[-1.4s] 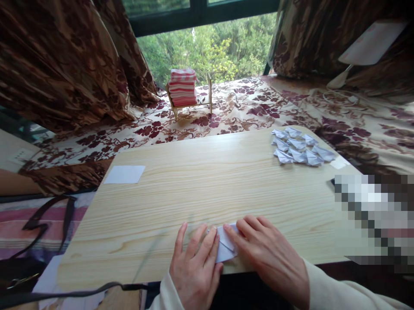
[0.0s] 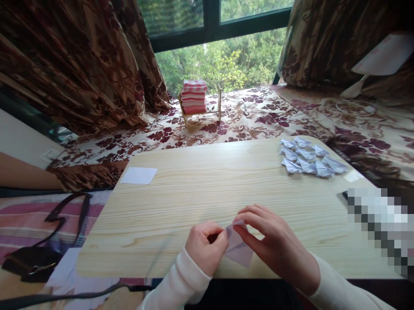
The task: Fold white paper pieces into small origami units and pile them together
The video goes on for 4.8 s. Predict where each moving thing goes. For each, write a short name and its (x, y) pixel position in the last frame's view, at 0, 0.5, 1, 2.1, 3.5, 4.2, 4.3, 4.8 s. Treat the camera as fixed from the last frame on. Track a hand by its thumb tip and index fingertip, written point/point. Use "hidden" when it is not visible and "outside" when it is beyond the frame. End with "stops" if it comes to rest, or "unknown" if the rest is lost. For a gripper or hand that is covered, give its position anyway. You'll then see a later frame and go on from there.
folded white origami paper: (237, 245) (232, 247) (231, 245) (236, 238) (237, 250) (240, 253) stops
left hand: (228, 232)/(228, 249) (228, 227)/(234, 240) (232, 226)/(239, 233) (229, 231)/(245, 228) (226, 236)/(228, 237) (226, 241)/(231, 241) (226, 242)/(231, 242) (228, 238)/(231, 239)
right hand: (238, 225)/(236, 231) (238, 235)/(229, 235) (237, 238)/(230, 242) (241, 226)/(236, 226) (246, 236)/(241, 241) (244, 235)/(247, 246) (244, 235)/(247, 246) (243, 238)/(240, 247)

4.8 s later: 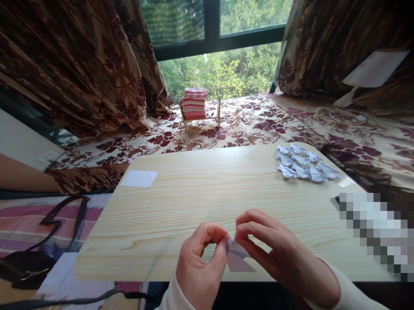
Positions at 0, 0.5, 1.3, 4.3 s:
folded white origami paper: (237, 256) (239, 255) (234, 244) (223, 261)
left hand: (226, 239)/(229, 240) (228, 244)/(232, 241) (222, 232)/(215, 230) unknown
right hand: (240, 239)/(238, 248) (239, 238)/(238, 245) (240, 220)/(247, 247) (235, 280)/(228, 282)

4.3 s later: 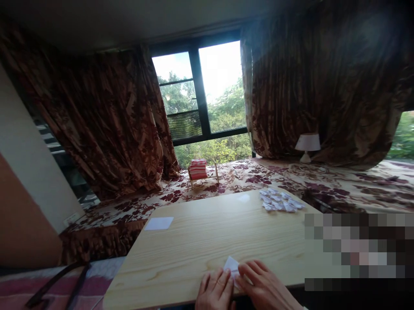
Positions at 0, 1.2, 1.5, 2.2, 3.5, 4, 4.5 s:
folded white origami paper: (231, 268) (234, 274) (233, 272) (234, 273) (234, 274) (236, 275) (242, 274)
right hand: (243, 286)/(237, 285) (237, 269)/(234, 264) (239, 273)/(239, 271) (247, 279)/(247, 279) (235, 263)/(234, 264) (233, 269)/(235, 266) (249, 257)/(240, 258)

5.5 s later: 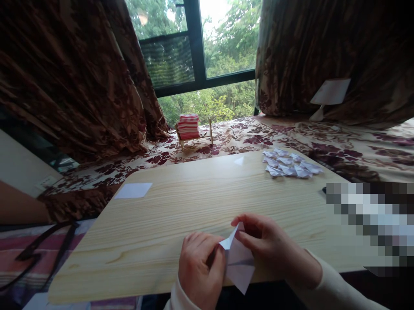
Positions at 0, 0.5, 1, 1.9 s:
folded white origami paper: (238, 258) (235, 262) (231, 262) (229, 258)
left hand: (218, 247)/(228, 248) (219, 250)/(229, 238) (212, 250)/(221, 241) (213, 233)/(215, 246)
right hand: (235, 236)/(232, 234) (237, 238)/(224, 221) (239, 240)/(226, 227) (231, 247)/(224, 219)

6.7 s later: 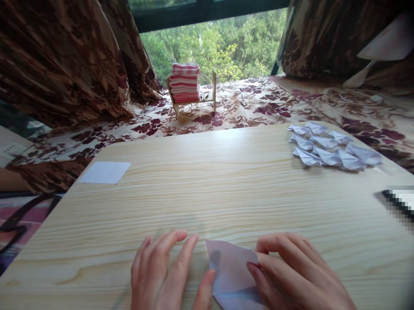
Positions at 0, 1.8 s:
folded white origami paper: (233, 277) (250, 276)
left hand: (195, 263)/(197, 239) (229, 265)/(241, 271)
right hand: (265, 259)/(256, 272) (263, 264)/(261, 281)

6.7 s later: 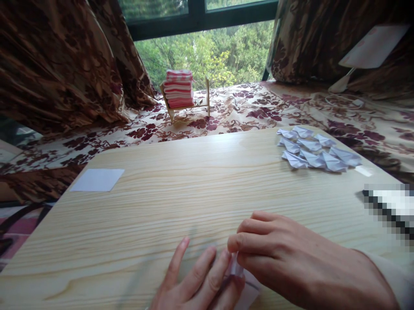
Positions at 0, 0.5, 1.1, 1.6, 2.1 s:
folded white origami paper: (241, 281) (232, 268) (227, 267) (227, 269) (230, 266)
right hand: (238, 270)/(250, 281) (242, 263)/(242, 276) (243, 264)/(236, 276) (231, 256)/(238, 272) (239, 245)/(252, 258)

